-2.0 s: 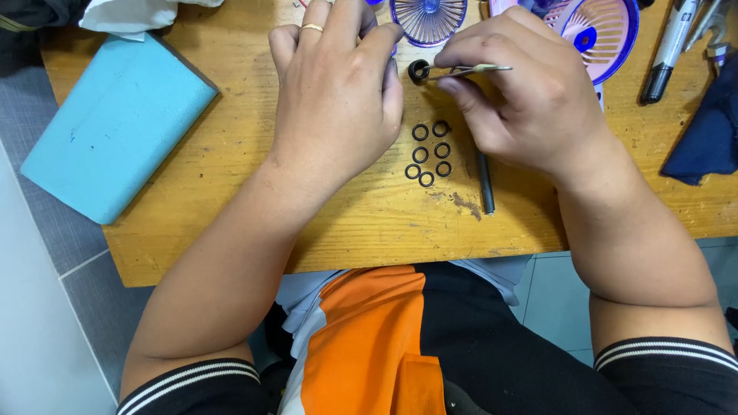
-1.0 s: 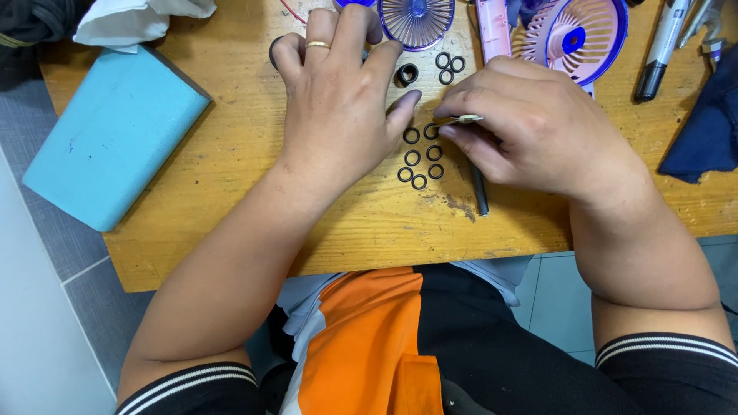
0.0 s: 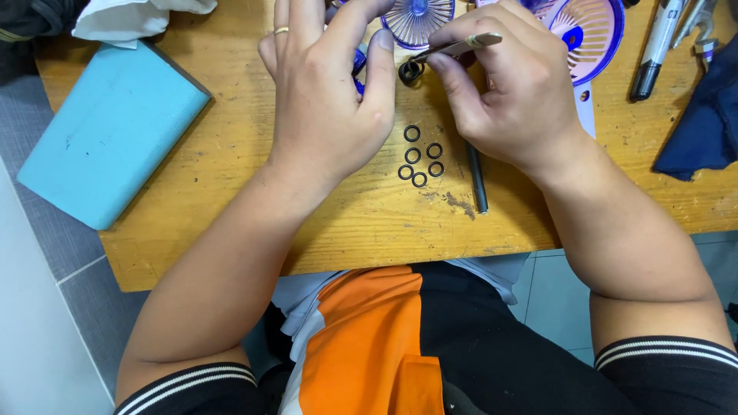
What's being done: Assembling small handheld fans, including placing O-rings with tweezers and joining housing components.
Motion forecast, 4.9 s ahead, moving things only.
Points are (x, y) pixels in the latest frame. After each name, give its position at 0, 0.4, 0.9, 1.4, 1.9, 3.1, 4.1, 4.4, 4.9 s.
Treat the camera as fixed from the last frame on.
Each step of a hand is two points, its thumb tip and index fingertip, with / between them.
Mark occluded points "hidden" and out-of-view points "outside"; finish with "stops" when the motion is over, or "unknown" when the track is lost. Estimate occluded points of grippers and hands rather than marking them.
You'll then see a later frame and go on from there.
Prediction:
metal tweezers: (454, 47) (442, 60) (458, 108) (433, 123) (460, 71) (460, 144) (458, 45) (451, 50) (446, 58)
black rubber O-ring: (412, 134) (412, 134) (412, 134) (412, 134) (415, 85) hidden hidden hidden hidden
black rubber O-ring: (434, 151) (434, 151) (434, 151) (434, 151) (434, 151) (434, 151) (411, 65) hidden hidden
left hand: (381, 41)/(392, 8) (383, 43)/(394, 11) (375, 37)/(381, 15) (378, 40)/(381, 17) (376, 38)/(373, 7) (380, 39)/(384, 12) stops
right hand: (436, 47)/(438, 46) (422, 55)/(428, 52) (430, 113)/(436, 104) (417, 125)/(420, 119) (432, 69)/(437, 68) (446, 149)/(443, 142) (434, 42)/(437, 40) (428, 49)/(431, 49) (425, 54)/(432, 50)

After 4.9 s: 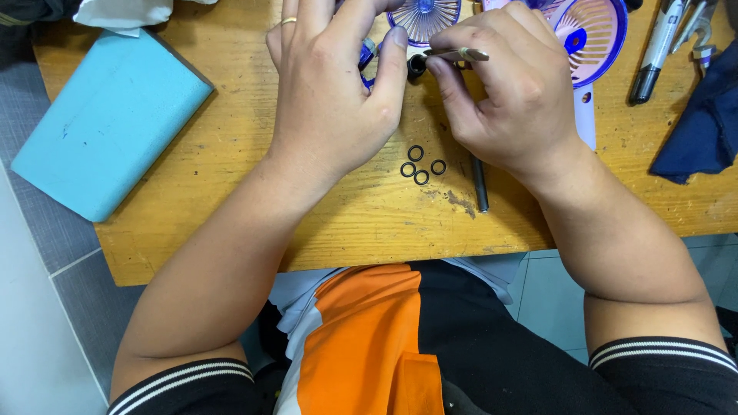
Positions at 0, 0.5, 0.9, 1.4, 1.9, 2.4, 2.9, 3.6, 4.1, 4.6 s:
metal tweezers: (454, 54) (464, 141) (450, 156) (486, 71) (459, 52) (455, 58) (456, 56) (468, 48) (452, 146) (451, 127)
black rubber O-ring: (438, 167) (438, 167) (438, 166) (430, 91) (417, 62) (417, 63) (418, 61) (418, 46) stops
black rubber O-ring: (415, 153) (415, 153) (415, 153) (415, 153) (415, 153) (415, 153) (415, 153) (415, 153) (415, 153) (415, 128)
left hand: (394, 38)/(397, 8) (391, 38)/(391, 18) (393, 38)/(391, 16) (387, 35)/(389, 9) (390, 37)/(394, 14) (393, 41)/(395, 14) (393, 42)/(394, 19) (397, 54)/(409, 24) (393, 49)/(406, 23) (384, 42)/(398, 14)
right hand: (434, 50)/(441, 46) (451, 158)/(443, 149) (443, 166)/(440, 152) (454, 69)/(459, 68) (436, 50)/(444, 47) (431, 53)/(441, 51) (433, 51)/(444, 47) (442, 45)/(448, 37) (426, 154)/(432, 140) (423, 126)/(427, 120)

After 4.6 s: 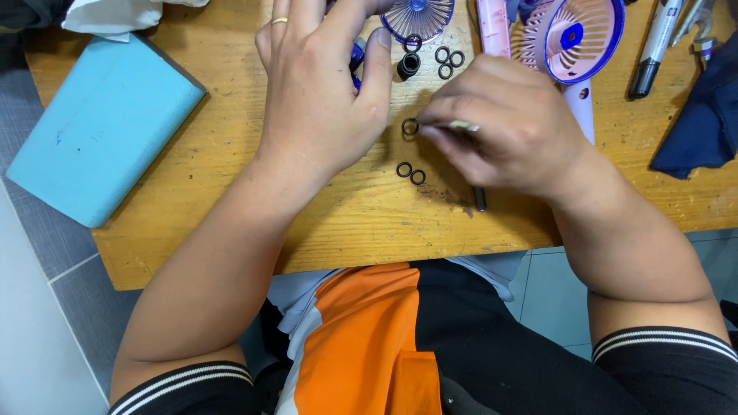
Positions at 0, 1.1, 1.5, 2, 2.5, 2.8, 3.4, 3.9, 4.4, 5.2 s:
metal tweezers: (446, 124) (475, 83) (433, 163) (479, 71) (461, 48) (469, 50) (436, 170) (471, 102) (471, 39) (467, 45)
black rubber O-ring: (404, 169) (404, 169) (404, 169) (419, 77) (411, 58) hidden hidden hidden hidden hidden
black rubber O-ring: (417, 178) (417, 178) (417, 178) (417, 178) (417, 178) (417, 178) (417, 178) (418, 115) (412, 59) (411, 61)
left hand: (376, 39)/(389, 10) (382, 41)/(389, 15) (380, 41)/(392, 9) (371, 34)/(373, 15) (377, 38)/(384, 7) (379, 40)/(384, 10) (377, 39)/(386, 6) (371, 35)/(368, 25) (378, 40)/(381, 9) (381, 41)/(387, 8)
right hand: (418, 124)/(422, 118) (442, 83)/(447, 80) (412, 168)/(413, 159) (444, 61)/(449, 62) (435, 44)/(441, 42) (445, 46)/(451, 39) (420, 177)/(427, 162) (441, 102)/(449, 102) (449, 38)/(450, 37) (441, 44)/(446, 37)

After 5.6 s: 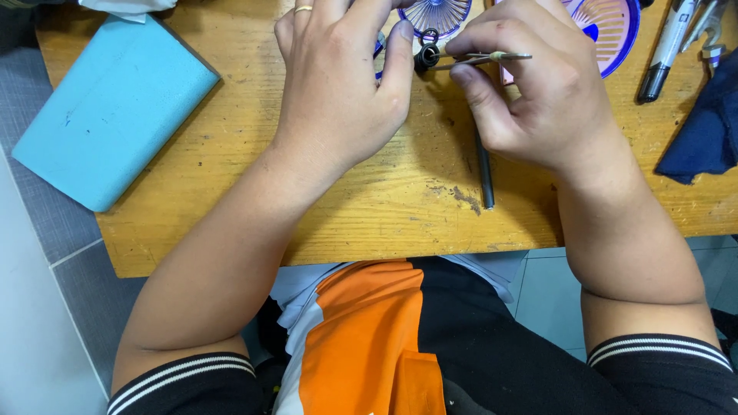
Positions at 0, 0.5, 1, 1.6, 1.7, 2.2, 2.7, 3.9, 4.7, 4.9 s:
metal tweezers: (480, 59) (459, 64) (448, 63) (449, 58) (451, 58) (453, 59) (452, 60) (475, 58) (523, 37) (524, 38)
black rubber O-ring: (429, 55) hidden hidden hidden hidden hidden hidden (431, 57) (436, 81) (436, 81)
left hand: (400, 32)/outside (400, 32)/(403, 7) (400, 34)/(403, 14) (401, 35)/(401, 18) (401, 34)/(403, 11) (389, 57)/(418, 21) (405, 79)/(437, 40) (422, 85)/(440, 31) (434, 86)/(438, 25) (434, 85)/(442, 20)
right hand: (458, 58)/(458, 48) (440, 62)/(443, 50) (434, 60)/(432, 53) (432, 58)/(434, 49) (432, 58)/(434, 48) (442, 59)/(447, 52) (441, 57)/(443, 51) (461, 53)/(463, 52) (514, 36)/(518, 31) (514, 35)/(509, 27)

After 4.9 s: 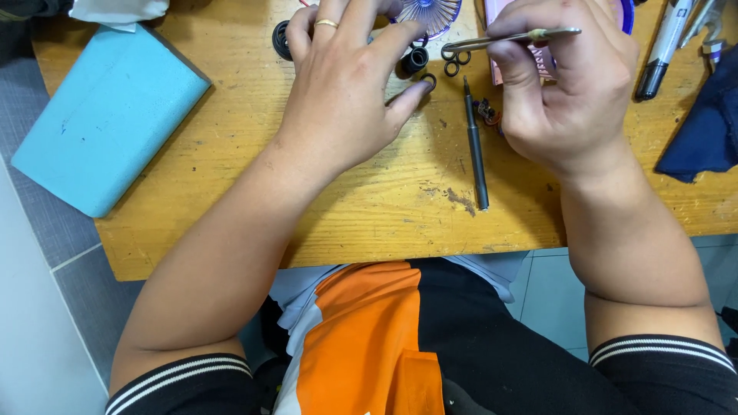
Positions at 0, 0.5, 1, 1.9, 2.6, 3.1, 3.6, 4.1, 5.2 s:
metal tweezers: (511, 39) (461, 50) (440, 55) (434, 54) (435, 52) (436, 48) (437, 47) (441, 47) (444, 48)
left hand: (425, 86)/(431, 22) (422, 92)/(423, 36) (414, 81)/(410, 53) (404, 84)/(392, 57) (390, 79)/(393, 67) (402, 74)/(394, 62) (410, 74)/(398, 58) (410, 76)/(398, 58) (420, 69)/(423, 46)
right hand: (499, 36)/(496, 28) (446, 44)/(448, 45) (428, 51)/(433, 50) (423, 48)/(426, 48) (427, 48)/(429, 45) (426, 46)/(430, 44) (427, 47)/(432, 42) (435, 48)/(438, 41) (434, 48)/(435, 43)

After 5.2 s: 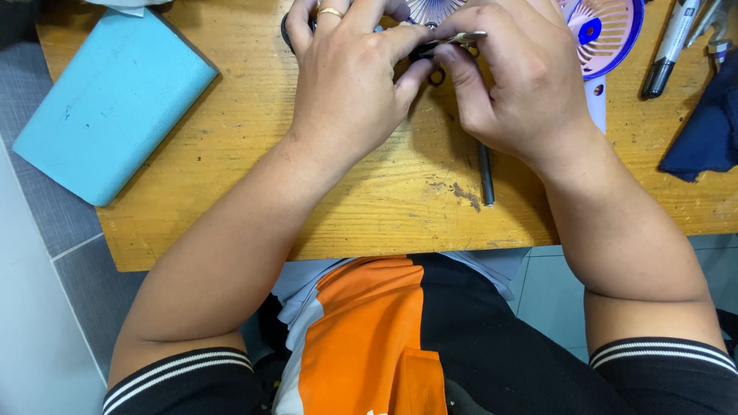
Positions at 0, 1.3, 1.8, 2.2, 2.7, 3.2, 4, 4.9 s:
metal tweezers: (455, 39) (590, 42) (546, 50) (480, 62) (513, 33) (480, 29) (471, 13) (486, 18)
black rubber O-ring: (436, 76) hidden hidden (440, 79) (449, 58) (430, 41) hidden hidden
left hand: (429, 61)/(432, 38) (436, 96)/(425, 96) (441, 97)/(429, 78) (427, 38)/(429, 20) outside outside outside outside
right hand: (445, 39)/(446, 34) (584, 31)/(570, 41) (540, 42)/(536, 43) (459, 62)/(470, 56) (506, 18)/(505, 28) (464, 28)/(473, 22) (457, 8)/(467, 5) (475, 5)/(481, 10)

